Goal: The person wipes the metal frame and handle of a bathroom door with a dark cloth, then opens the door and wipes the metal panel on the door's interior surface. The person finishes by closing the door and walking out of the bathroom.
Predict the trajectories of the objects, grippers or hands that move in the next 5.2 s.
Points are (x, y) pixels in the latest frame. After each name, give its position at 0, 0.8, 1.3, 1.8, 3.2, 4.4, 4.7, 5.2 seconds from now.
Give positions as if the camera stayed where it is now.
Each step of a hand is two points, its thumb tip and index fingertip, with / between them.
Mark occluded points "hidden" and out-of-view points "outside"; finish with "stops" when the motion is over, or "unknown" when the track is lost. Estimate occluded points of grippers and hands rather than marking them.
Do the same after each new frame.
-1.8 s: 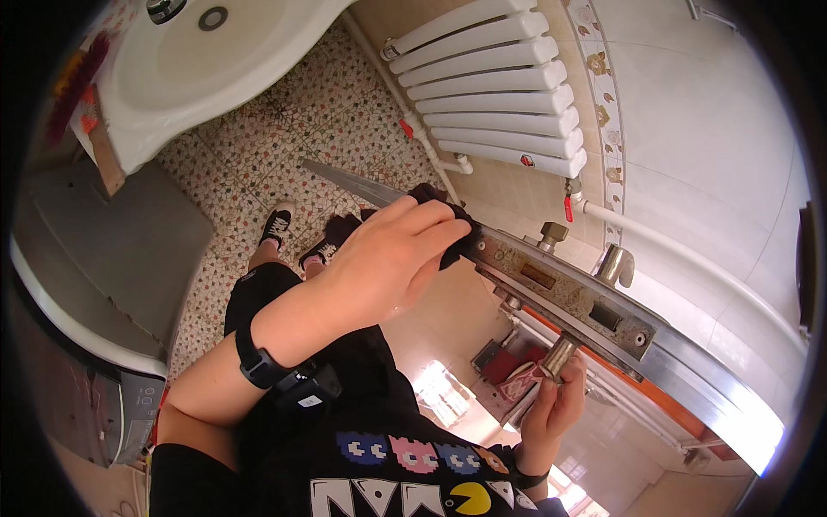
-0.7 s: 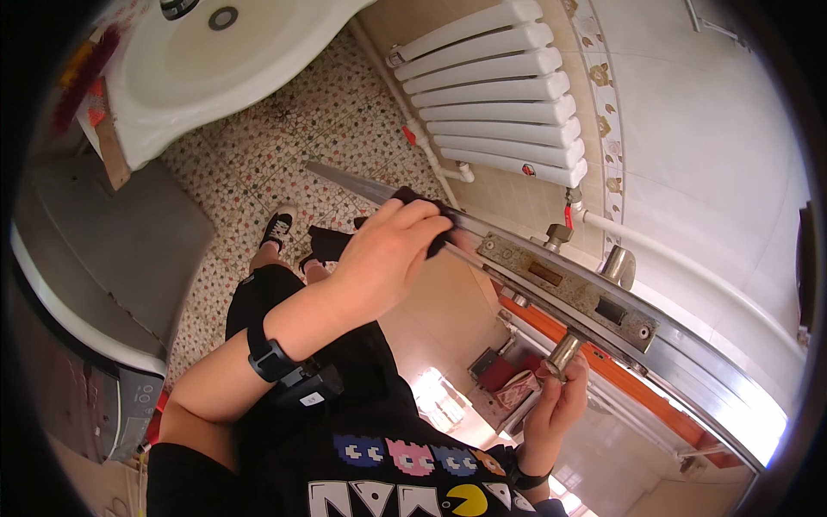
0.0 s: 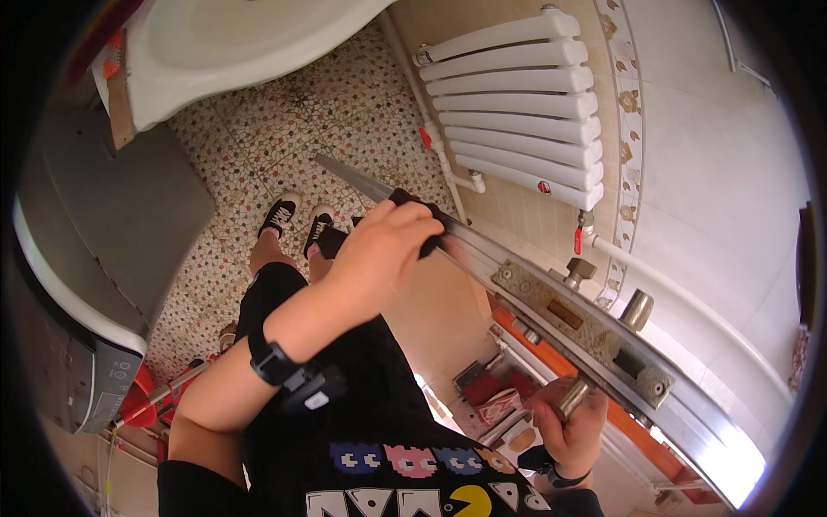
dark cloth: (416, 213) (398, 208) (439, 215) (431, 196) (406, 170) (364, 155) (405, 170) (384, 170)
metal bathroom door with frosted glass: (549, 305) (549, 304) (561, 292) (558, 293) (560, 257) (544, 240) (541, 243) (539, 255)
left hand: (426, 240)/(454, 221) (386, 234)/(410, 217) (437, 274)/(471, 248) (415, 225)/(440, 211) (408, 201)/(431, 173) (363, 170)/(375, 151) (393, 187)/(414, 170) (378, 189)/(399, 173)
right hand: (531, 406)/(531, 407) (530, 413)/(527, 422) (562, 394)/(551, 411) (558, 403)/(549, 416) (589, 366)/(581, 378) (607, 372)/(602, 361) (603, 375)/(591, 366) (584, 381)/(571, 396)

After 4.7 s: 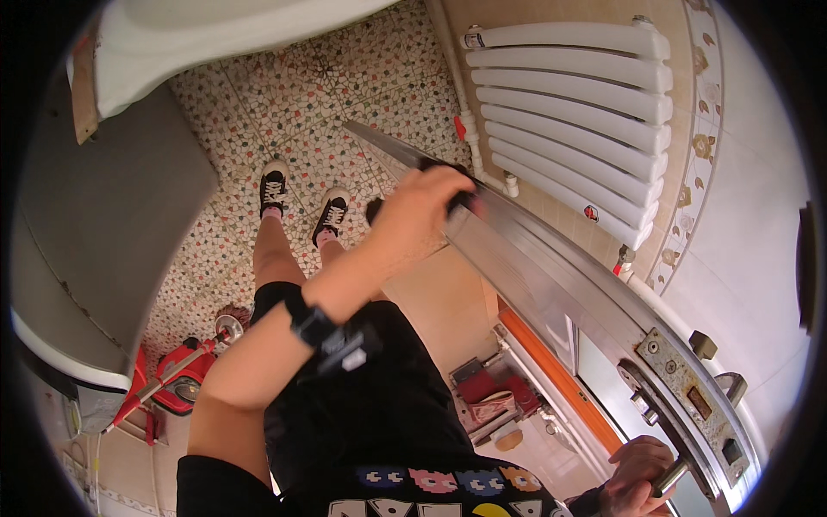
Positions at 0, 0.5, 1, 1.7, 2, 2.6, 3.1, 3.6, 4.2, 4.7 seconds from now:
dark cloth: (452, 185) (426, 181) (409, 164) (433, 170) (418, 164) (361, 136) (418, 160) (414, 155) (382, 145) (481, 217)
metal bathroom door with frosted glass: (614, 330) (608, 343) (614, 332) (616, 330) (615, 330) (590, 316) (590, 318) (594, 310) (575, 310) (593, 329)
left hand: (435, 205)/(465, 188) (415, 204)/(445, 188) (408, 181)/(433, 164) (421, 201)/(455, 177) (412, 188)/(439, 170) (355, 136)/(358, 122) (407, 185)/(428, 163) (406, 174)/(423, 156) (375, 157)/(383, 138) (492, 287)/(528, 246)
right hand: (638, 497)/(628, 478) (622, 503)/(600, 496) (637, 496)/(611, 489) (648, 483)/(617, 482) (646, 491)/(614, 487) (641, 503)/(606, 489) (648, 497)/(610, 488) (652, 489)/(613, 484) (647, 490)/(608, 488) (645, 498)/(606, 493)

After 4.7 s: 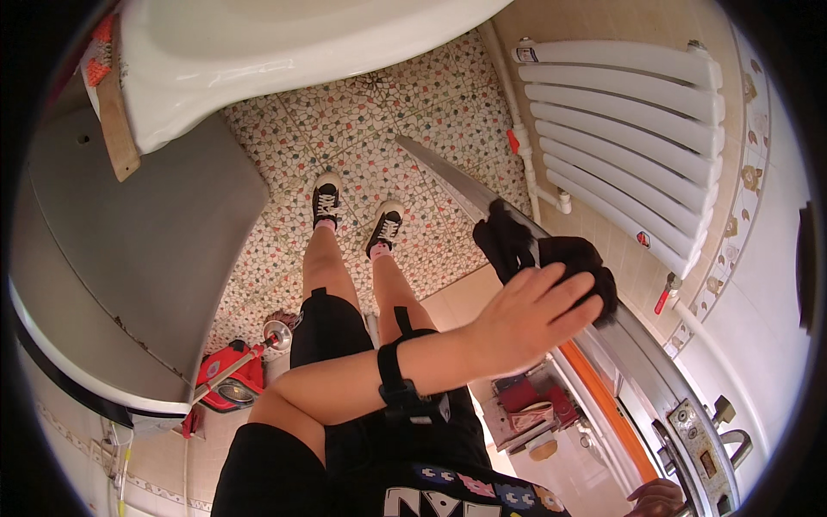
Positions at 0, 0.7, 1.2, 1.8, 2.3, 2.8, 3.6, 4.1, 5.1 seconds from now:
dark cloth: (549, 262) (463, 172) (453, 154) (441, 193) (542, 400) (546, 446) (552, 401) (599, 346) (615, 341)
metal bathroom door with frosted glass: (640, 368) (630, 341) (638, 333) (656, 347) (678, 396) (678, 396) (678, 396) (664, 336) (664, 263)
left hand: (554, 329)/(591, 296) (457, 195)/(474, 175) (445, 168)/(462, 147) (423, 173)/(440, 152) (528, 448)/(570, 318) (527, 460)/(561, 433) (527, 435)/(553, 415) (637, 324)/(666, 282) (661, 209)/(677, 177)
right hand: outside (679, 510)/(643, 508) (693, 507)/(655, 505) (700, 468)/(674, 468) (685, 499)/(706, 486) (539, 457)/(553, 434) (562, 409)/(573, 385) (587, 337)/(606, 347) (608, 329)/(620, 346)

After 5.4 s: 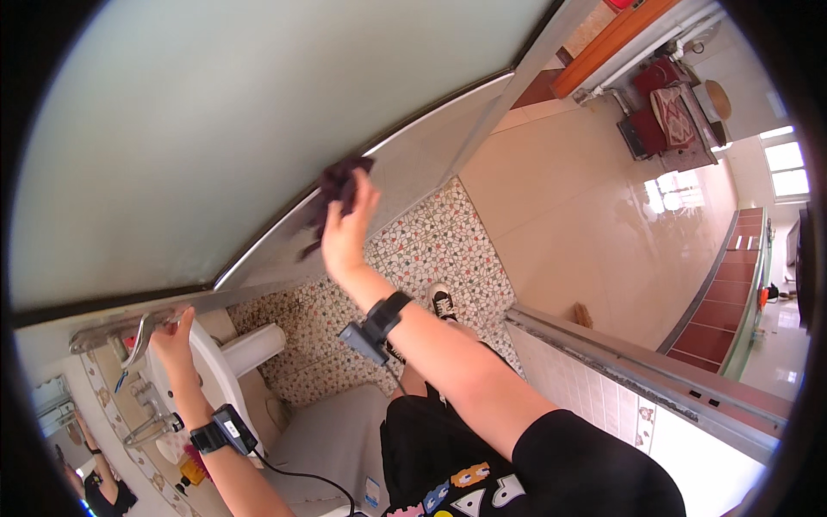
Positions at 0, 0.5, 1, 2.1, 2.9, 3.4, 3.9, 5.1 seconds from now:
dark cloth: (339, 190) (499, 94) (500, 100) (391, 198) (408, 156) (404, 179) (396, 186) (373, 145)
metal bathroom door with frosted glass: (278, 142) (299, 128) (310, 117) (306, 79) (302, 78) (305, 88) (341, 218) (301, 95)
left hand: (188, 310)/(179, 306) (157, 319)/(156, 312) (135, 321)/(134, 302) (112, 280)/(102, 263) (107, 286)/(99, 269) (112, 283)/(106, 264) (311, 343)/(297, 332) (121, 289)/(112, 264)
right hand: (337, 204)/(357, 168) (498, 100)/(517, 77) (497, 104)/(514, 86) (399, 201)/(392, 189) (410, 162)/(394, 161) (408, 184)/(390, 184) (412, 192)/(391, 187) (388, 148)/(366, 145)

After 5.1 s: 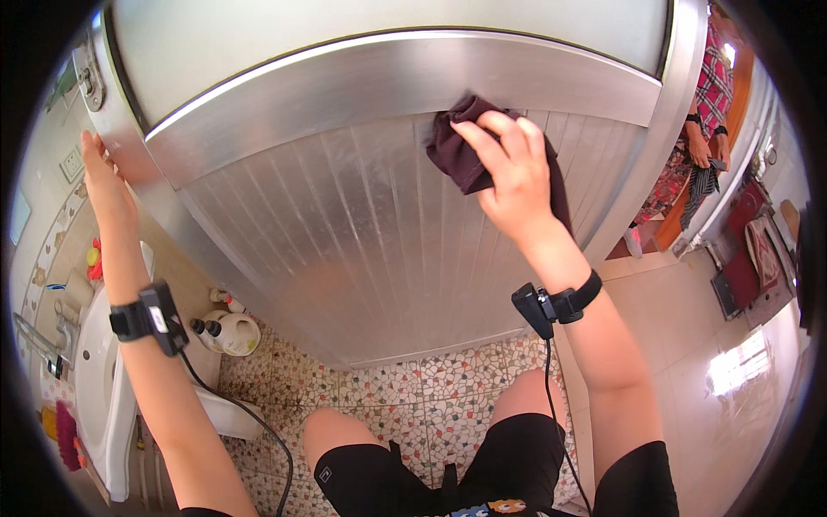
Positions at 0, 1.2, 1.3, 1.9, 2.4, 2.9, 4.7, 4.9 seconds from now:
dark cloth: (472, 145) (462, 158) (458, 179) (452, 209) (442, 168) (423, 167) (361, 211) (396, 301)
metal bathroom door with frosted glass: (394, 97) (388, 93) (392, 91) (388, 92) (384, 91) (374, 90) (360, 106) (356, 107)
right hand: (493, 169)/(461, 130) (479, 188)/(449, 130) (475, 212)/(448, 158) (468, 234)/(445, 179) (455, 202)/(428, 147) (427, 189)/(401, 146) (366, 227)/(329, 194) (383, 317)/(356, 301)

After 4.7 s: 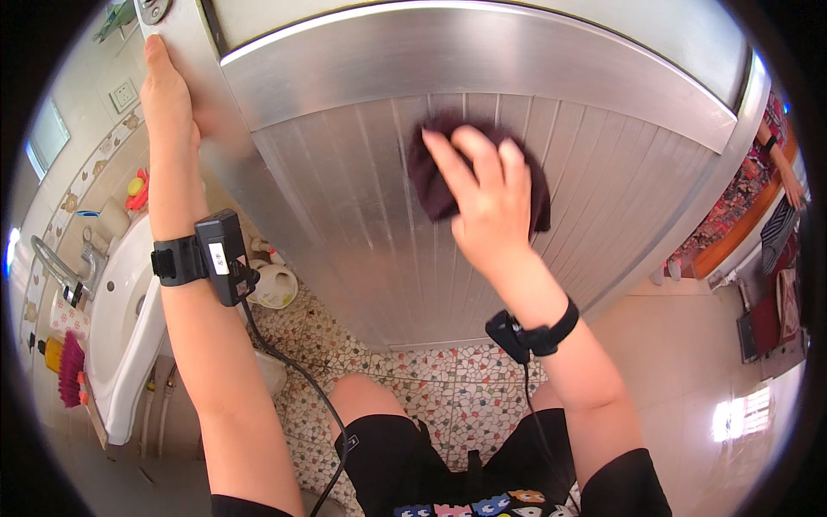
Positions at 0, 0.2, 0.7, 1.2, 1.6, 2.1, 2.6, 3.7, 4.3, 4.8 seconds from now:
dark cloth: (465, 171) (470, 271) (438, 192) (553, 272) (570, 243) (597, 264) (650, 204) (661, 158) (654, 234) (667, 185)
metal bathroom door with frosted glass: (465, 71) (461, 72) (461, 78) (472, 114) (466, 112) (478, 79) (492, 71) (501, 59) (496, 66) (483, 68)
left hand: (151, 41)/(182, 44) (153, 39)/(190, 43) (157, 36)/(191, 46) (142, 48)/(164, 57) (133, 55)/(153, 62) (128, 63)/(146, 69) (129, 70)/(149, 75) (135, 63)/(153, 73) (133, 73)/(153, 81) (130, 83)/(146, 94)
right hand: (466, 188)/(437, 147) (453, 286)/(431, 264) (431, 213)/(401, 181) (551, 282)/(552, 256) (556, 247)/(550, 224) (598, 272)/(610, 246) (640, 215)/(661, 190) (651, 174)/(669, 139) (650, 246)/(672, 209) (653, 197)/(684, 170)

